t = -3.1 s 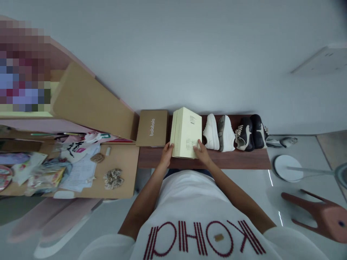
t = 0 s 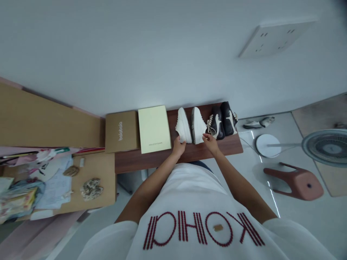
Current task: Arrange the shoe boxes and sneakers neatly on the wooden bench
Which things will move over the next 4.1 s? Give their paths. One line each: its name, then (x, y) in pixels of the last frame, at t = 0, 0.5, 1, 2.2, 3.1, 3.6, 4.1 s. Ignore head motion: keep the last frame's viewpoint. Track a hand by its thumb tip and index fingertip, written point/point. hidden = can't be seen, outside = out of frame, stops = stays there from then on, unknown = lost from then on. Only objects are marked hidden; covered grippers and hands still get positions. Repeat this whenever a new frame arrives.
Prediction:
black sneaker with cream laces: (216, 124) (216, 124) (216, 124) (216, 124) (212, 119) stops

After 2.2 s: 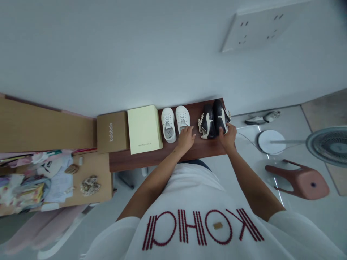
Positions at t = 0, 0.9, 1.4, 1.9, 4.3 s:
black sneaker with cream laces: (208, 123) (203, 118) (202, 119) (201, 120) (201, 124)
left hand: (194, 136)/(194, 128) (207, 136)/(208, 132) (207, 135)/(207, 133) (205, 136)/(207, 133) (188, 141)/(188, 133)
right hand: (221, 129)/(225, 124) (218, 135)/(218, 132) (216, 132)/(215, 131) (214, 133)/(215, 130) (211, 133)/(213, 128)

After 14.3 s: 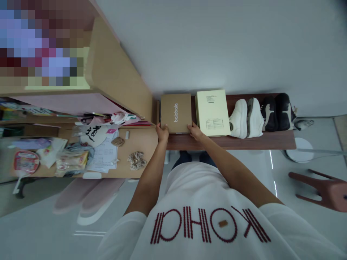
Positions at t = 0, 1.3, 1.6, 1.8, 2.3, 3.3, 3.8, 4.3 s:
right hand: (186, 123)/(188, 120) (229, 119)/(224, 120) (227, 119)/(224, 117) (222, 120)/(220, 118) (223, 125)/(216, 121) (228, 130)/(226, 125) (229, 125)/(219, 127) (225, 128)/(221, 128)

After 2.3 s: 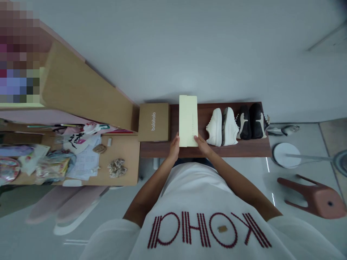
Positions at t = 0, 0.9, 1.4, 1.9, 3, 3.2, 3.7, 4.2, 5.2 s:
white sneaker: (215, 127) (215, 127) (215, 127) (215, 127) (215, 126) (217, 126) (212, 122) (208, 118) (207, 118)
white sneaker: (230, 127) (230, 127) (230, 127) (230, 127) (229, 126) (228, 126) (226, 122) (222, 118) (222, 118)
left hand: (178, 135)/(180, 132) (178, 142)/(175, 140) (176, 140)/(173, 137) unknown
right hand: (194, 135)/(192, 130) (204, 138)/(203, 134) (205, 133)/(196, 135) (201, 137)/(198, 136) (229, 145)/(232, 140) (230, 144)/(232, 142) (228, 139)/(226, 138) (223, 134)/(221, 134) (252, 131)/(249, 129)

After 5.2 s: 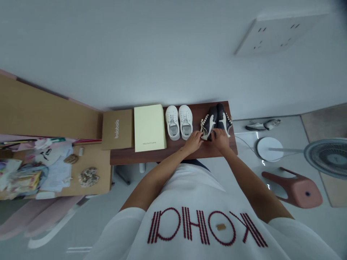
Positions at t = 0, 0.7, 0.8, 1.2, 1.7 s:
black sneaker with cream laces: (209, 124) (205, 121) (205, 121) (205, 118) (204, 117)
black sneaker with cream laces: (223, 121) (223, 120) (222, 120) (220, 117) (218, 115)
left hand: (201, 141)/(203, 135) (208, 139)/(207, 135) (208, 139)/(207, 135) (210, 133)/(210, 130) (209, 130)/(209, 129)
right hand: (212, 134)/(211, 131) (220, 138)/(221, 135) (220, 138)/(221, 135) (220, 134)/(220, 131) (219, 131)/(217, 131)

